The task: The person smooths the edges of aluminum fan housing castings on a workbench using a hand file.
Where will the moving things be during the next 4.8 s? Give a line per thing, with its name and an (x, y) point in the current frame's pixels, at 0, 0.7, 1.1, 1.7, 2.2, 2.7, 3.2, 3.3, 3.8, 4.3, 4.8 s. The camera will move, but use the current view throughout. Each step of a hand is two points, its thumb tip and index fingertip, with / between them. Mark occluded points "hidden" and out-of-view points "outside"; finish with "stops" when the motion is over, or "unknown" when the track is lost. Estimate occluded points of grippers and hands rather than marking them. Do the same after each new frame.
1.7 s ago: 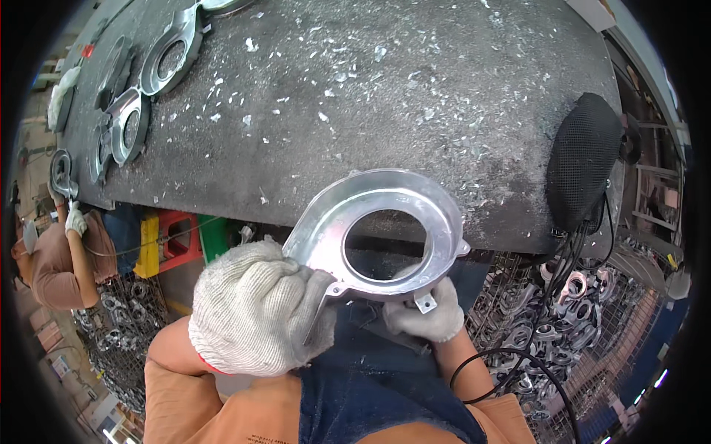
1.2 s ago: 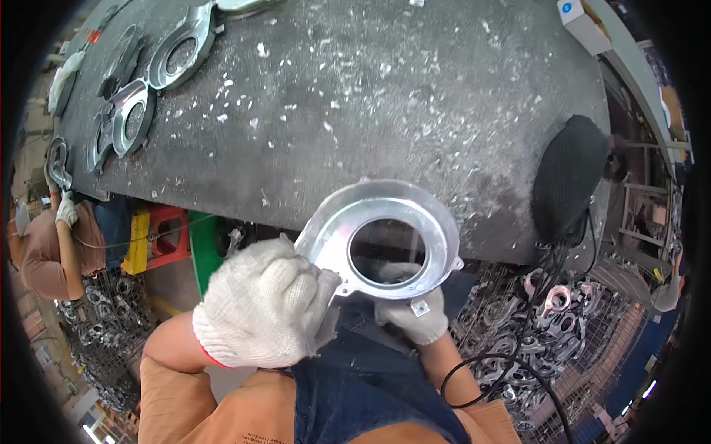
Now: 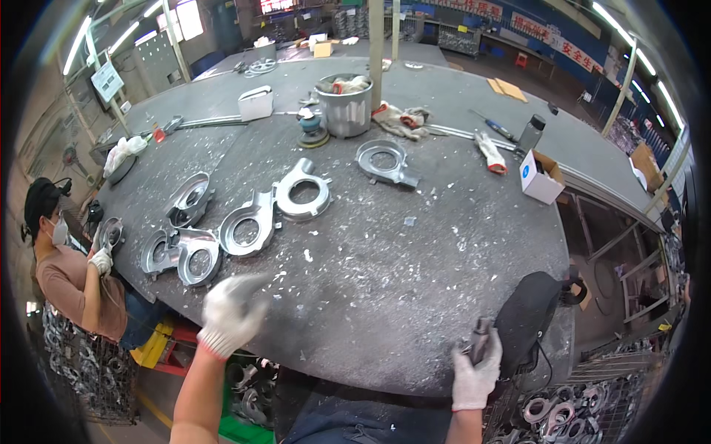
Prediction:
aluminum fan housing casting: (384, 164) (390, 258) (359, 342) (334, 356) stops
flat metal hand file: (484, 324) (478, 332) (487, 331) (399, 396) (397, 395) (382, 408) (377, 392) (377, 394) (377, 395) (359, 390) (343, 365)
left hand: (259, 299)/(262, 280) (397, 298)/(394, 286) (348, 375)/(342, 354) (325, 396)/(306, 380) (334, 401)/(320, 386) (330, 404)/(321, 388) (324, 405)/(320, 393) (323, 404)/(320, 393) (319, 398)/(314, 381) (318, 382)/(304, 318) (321, 381)/(307, 318)
right hand: (455, 353)/(492, 331) (460, 359)/(480, 327) (477, 352)/(470, 340) (421, 435)/(425, 406) (422, 435)/(421, 407) (413, 441)/(411, 414) (403, 438)/(401, 405) (403, 440)/(402, 406) (405, 438)/(402, 405) (394, 429)/(381, 399) (377, 410)/(366, 377)

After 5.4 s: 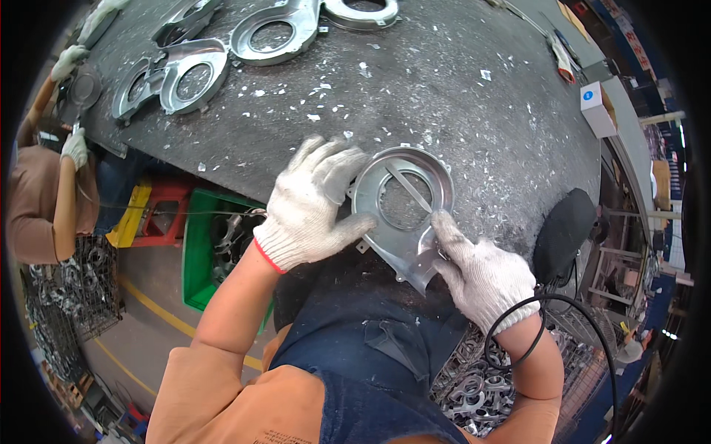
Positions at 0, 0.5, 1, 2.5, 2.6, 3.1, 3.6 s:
aluminum fan housing casting: (402, 211) (406, 214) (411, 213) (419, 217) (419, 220) (410, 221) (407, 221)
flat metal hand file: (413, 193) (421, 194) (442, 198) (454, 242) (451, 246) (461, 238) (464, 256)
left hand: (361, 227)/(362, 158) (361, 221)/(367, 158) (371, 231)/(378, 168) (404, 274)/(393, 270) (403, 275)/(390, 271) (387, 275)/(382, 268) (383, 274)/(381, 267)
right hand: (440, 269)/(436, 223) (448, 265)/(447, 218) (462, 270)/(463, 224) (440, 284)/(458, 272) (443, 283)/(458, 273) (456, 274)/(466, 273) (460, 275)/(471, 272)

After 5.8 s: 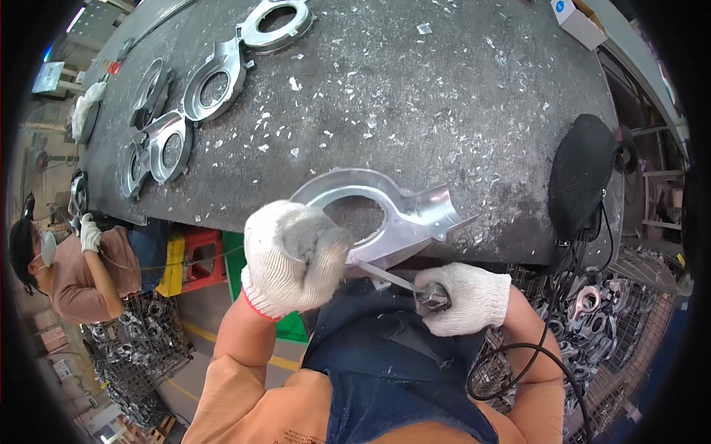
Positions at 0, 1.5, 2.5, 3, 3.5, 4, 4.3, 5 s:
aluminum fan housing casting: (369, 219) (402, 227) (406, 212) (402, 215) (404, 220) (402, 199) (400, 206) (398, 231)
flat metal hand file: (393, 280) (406, 300) (444, 248) (431, 253) (427, 262) (459, 265) (436, 265) (458, 265)
left hand: (334, 237)/(333, 243) (380, 239)/(362, 262) (409, 213)/(386, 212) (411, 230)/(403, 220) (405, 240)/(377, 246) (383, 284)/(389, 247) (368, 274)/(371, 253) (410, 309)/(408, 301)
right hand: (426, 312)/(425, 297) (430, 317)/(448, 305) (456, 275)/(470, 264) (445, 284)/(460, 268) (429, 296)/(439, 280) (440, 322)/(446, 309) (427, 301)/(442, 284) (453, 277)/(469, 268)

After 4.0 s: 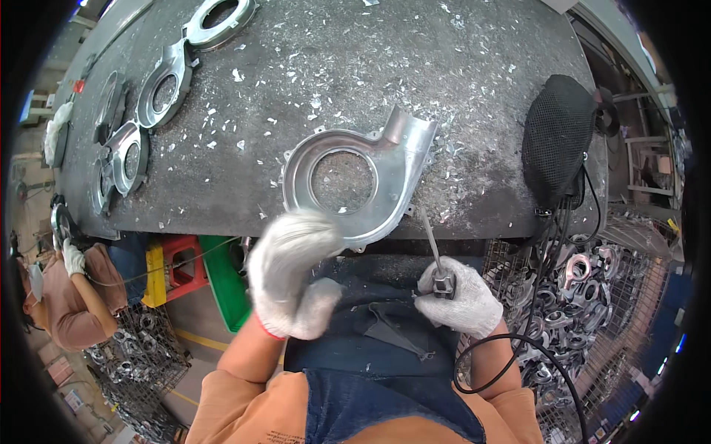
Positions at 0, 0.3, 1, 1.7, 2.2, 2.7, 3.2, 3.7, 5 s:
aluminum fan housing casting: (355, 181) (360, 188) (356, 216) (347, 213) (340, 212) (353, 184) (344, 208) (341, 223) (316, 223)
flat metal hand file: (433, 246) (410, 247) (431, 246) (403, 271) (415, 234) (419, 259) (417, 252) (386, 274) (391, 309)
left hand: (344, 274)/(343, 234) (333, 263)/(332, 241) (377, 298)/(371, 290) (368, 299)/(363, 290) (353, 303)/(343, 290) (356, 293)/(355, 248) (342, 292)/(330, 271) (349, 316)/(318, 270) (298, 307)/(293, 283)
right hand: (417, 309)/(423, 294) (403, 286)/(418, 268) (427, 259)/(444, 249) (411, 280)/(423, 265) (418, 259)/(428, 247) (418, 304)/(420, 290) (401, 282)/(410, 267) (391, 281)/(399, 264) (413, 323)/(415, 310)

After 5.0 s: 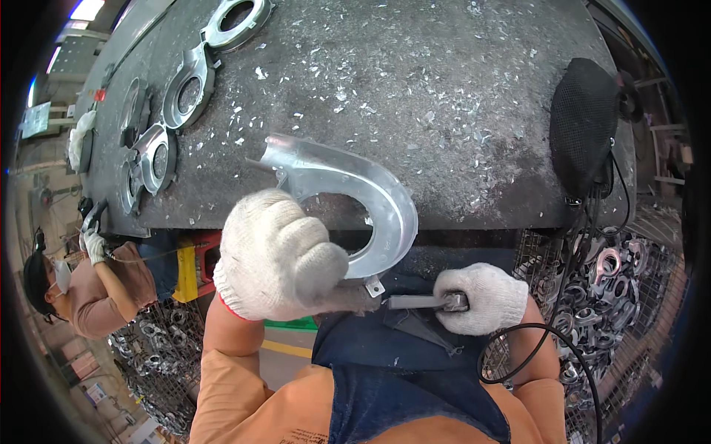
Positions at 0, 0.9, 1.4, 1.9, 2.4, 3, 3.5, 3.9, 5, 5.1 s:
aluminum fan housing casting: (342, 213) (344, 205) (350, 201) (351, 204) (348, 207) (378, 187) (397, 191) (391, 196) (396, 206) (400, 212)
flat metal hand file: (420, 301) (410, 295) (415, 255) (421, 229) (408, 262) (449, 250) (447, 254) (473, 237) (457, 254) (456, 258)
left hand: (325, 299)/(320, 273) (334, 301)/(333, 250) (381, 290)/(341, 240) (391, 288)/(350, 244) (378, 286)/(337, 252) (365, 252)/(366, 216) (409, 266)/(400, 242) (411, 268)/(403, 247) (352, 262)/(351, 233) (351, 266)/(348, 240)
right hand: (442, 315)/(444, 302) (437, 297)/(444, 285) (428, 265)/(440, 251) (430, 252)/(443, 239) (414, 287)/(417, 274) (440, 296)/(446, 282) (436, 276)/(445, 266) (467, 242)/(478, 236) (440, 269)/(453, 260) (443, 256)/(455, 251)

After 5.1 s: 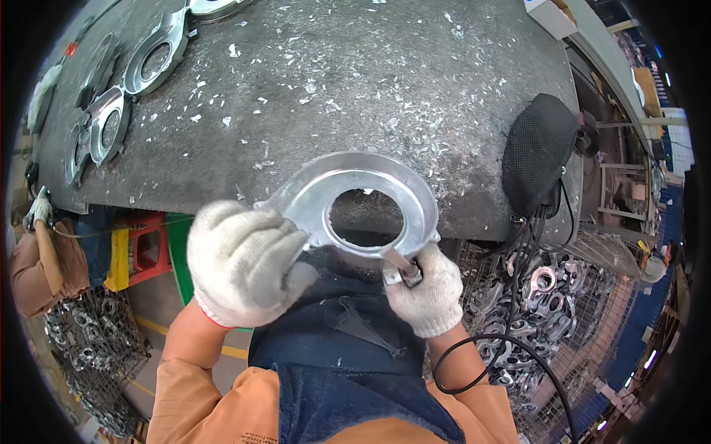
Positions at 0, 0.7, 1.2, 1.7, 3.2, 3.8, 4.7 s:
aluminum fan housing casting: (353, 212) (338, 215) (350, 216) (348, 215) (354, 210) (389, 210) (389, 206)
flat metal hand file: (400, 263) (394, 303) (378, 316) (390, 295) (411, 267) (412, 248) (425, 248)
left hand: (297, 263)/(299, 235) (293, 261)/(292, 236) (298, 277)/(306, 243) (299, 274)/(308, 236) (304, 276)/(315, 246) (371, 308)/(384, 255) (382, 303)/(386, 257)
right hand: (387, 260)/(400, 256) (415, 313)/(413, 303) (419, 317)/(414, 309) (408, 311)/(408, 302) (387, 305)/(391, 293) (411, 260)/(421, 248) (417, 262)/(426, 251)

